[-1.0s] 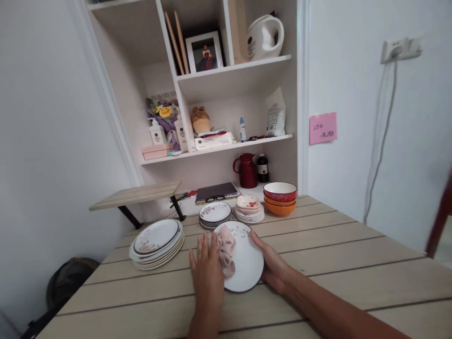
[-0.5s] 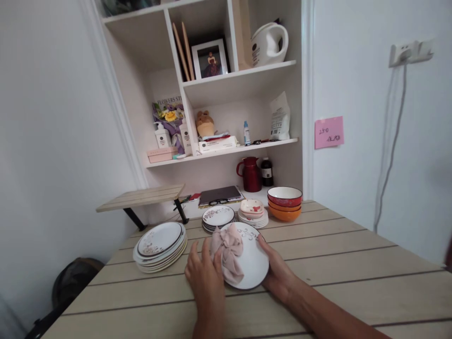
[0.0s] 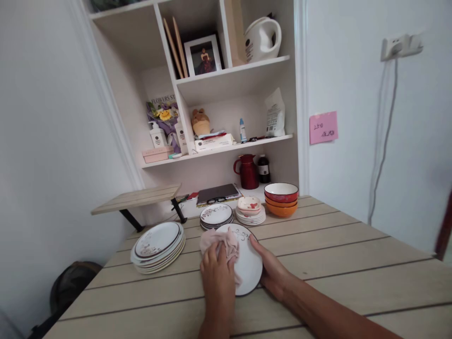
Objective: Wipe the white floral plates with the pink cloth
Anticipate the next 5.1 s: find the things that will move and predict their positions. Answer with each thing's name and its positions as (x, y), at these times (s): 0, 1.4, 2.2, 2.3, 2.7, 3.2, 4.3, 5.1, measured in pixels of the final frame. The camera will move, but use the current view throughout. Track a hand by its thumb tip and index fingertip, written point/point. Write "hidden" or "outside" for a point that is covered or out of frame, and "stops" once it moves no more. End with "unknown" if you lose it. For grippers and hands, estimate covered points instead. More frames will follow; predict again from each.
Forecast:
white floral plate with dark rim: (236, 259) (234, 253) (239, 250) (239, 249) (232, 261) (238, 255) (233, 261) (228, 259)
pink cloth: (221, 249) (244, 250) (232, 252) (244, 256) (242, 258) (244, 257) (237, 259) (229, 259)
left hand: (226, 258)/(224, 243) (259, 276)/(266, 258) (238, 261)/(233, 237) (247, 266)/(245, 243) (249, 264)/(246, 239) (211, 245)/(219, 239) (223, 256)/(222, 250) (218, 255)/(217, 249)
right hand: (249, 236)/(235, 242) (252, 232)/(234, 245) (256, 230)/(237, 233) (256, 230)/(236, 236) (246, 236)/(230, 242) (253, 232)/(236, 240) (248, 239)/(246, 234) (257, 293)/(243, 275)

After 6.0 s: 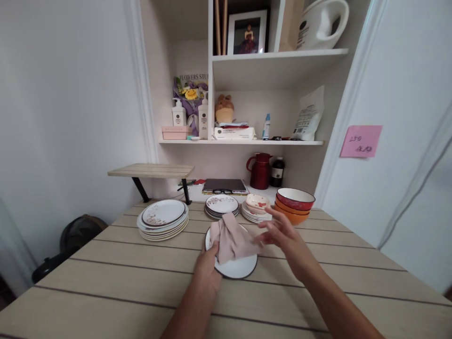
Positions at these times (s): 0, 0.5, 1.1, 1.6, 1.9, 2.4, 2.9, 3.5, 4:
pink cloth: (232, 239) (236, 235) (237, 242) (231, 242) (226, 243) (233, 254) (236, 236) (233, 260) (253, 256)
left hand: (222, 239)/(218, 234) (226, 240)/(221, 232) (224, 242)/(220, 237) (226, 244)/(221, 236) (225, 244)/(221, 235) (228, 242)/(225, 233) (230, 237)/(231, 232) (217, 230)/(234, 232) (217, 231)/(232, 231)
right hand: (266, 225)/(264, 211) (256, 235)/(265, 240) (257, 235)/(259, 238) (249, 249)/(238, 242) (241, 266)/(228, 257) (245, 271)/(229, 236) (240, 251)/(236, 233) (240, 272)/(231, 258) (256, 264)/(251, 253)

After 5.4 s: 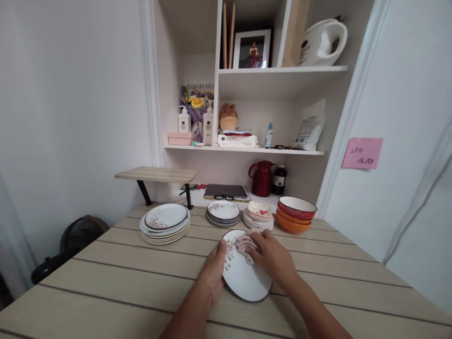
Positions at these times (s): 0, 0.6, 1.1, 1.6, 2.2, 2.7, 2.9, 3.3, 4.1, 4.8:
pink cloth: (249, 246) (236, 251) (250, 285) (244, 249) (234, 254) (242, 276) (238, 260) (253, 257) (229, 254) (237, 247)
left hand: (226, 240)/(236, 239) (226, 239)/(237, 239) (222, 238)/(235, 239) (224, 237)/(238, 239) (220, 236)/(239, 241) stops
right hand: (251, 251)/(249, 242) (238, 256)/(233, 238) (255, 290)/(248, 278) (251, 254)/(248, 244) (239, 260)/(236, 247) (249, 285)/(240, 266) (244, 269)/(238, 248) (257, 258)/(255, 250) (230, 270)/(221, 262) (244, 261)/(234, 252)

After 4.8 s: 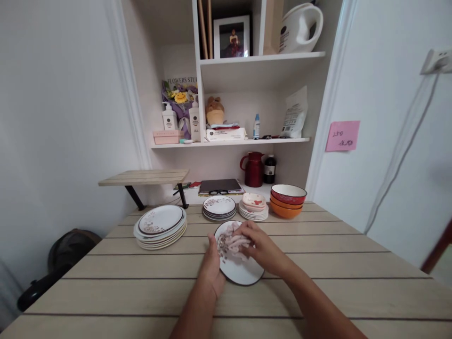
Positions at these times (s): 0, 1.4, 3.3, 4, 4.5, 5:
white floral plate with dark rim: (239, 252) (241, 255) (244, 261) stops
pink cloth: (235, 241) (246, 265) (241, 246) (254, 236) (233, 239) (233, 262)
right hand: (244, 254)/(232, 246) (256, 270)/(246, 260) (246, 250)/(247, 246) (256, 234)/(257, 231) (235, 246)/(231, 232) (241, 265)/(228, 264)

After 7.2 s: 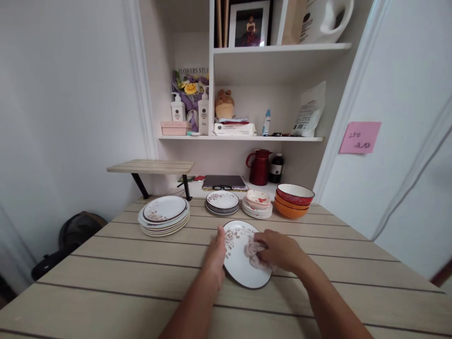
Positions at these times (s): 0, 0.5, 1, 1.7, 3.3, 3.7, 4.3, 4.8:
pink cloth: (257, 252) (242, 238) (231, 247) (232, 247) (242, 245) (235, 253) (245, 259) (250, 252)
right hand: (263, 253)/(256, 249) (246, 239)/(244, 237) (233, 250)/(232, 247) (236, 249)/(232, 243) (244, 240)/(243, 238) (236, 252)/(235, 250) (246, 255)/(245, 252) (246, 245)/(248, 244)

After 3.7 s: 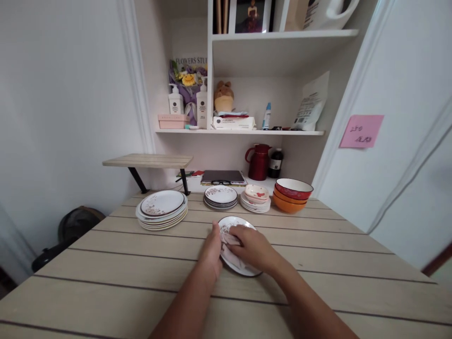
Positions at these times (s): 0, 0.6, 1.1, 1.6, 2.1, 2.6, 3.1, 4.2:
pink cloth: (232, 247) (242, 252) (247, 245) (230, 243) (245, 251) (237, 244) (237, 251) (238, 247)
right hand: (234, 245)/(233, 243) (243, 248)/(243, 246) (244, 239)/(245, 237) (230, 240)/(228, 233) (244, 247)/(243, 242) (237, 241)/(235, 234) (236, 250)/(235, 244) (236, 243)/(238, 240)

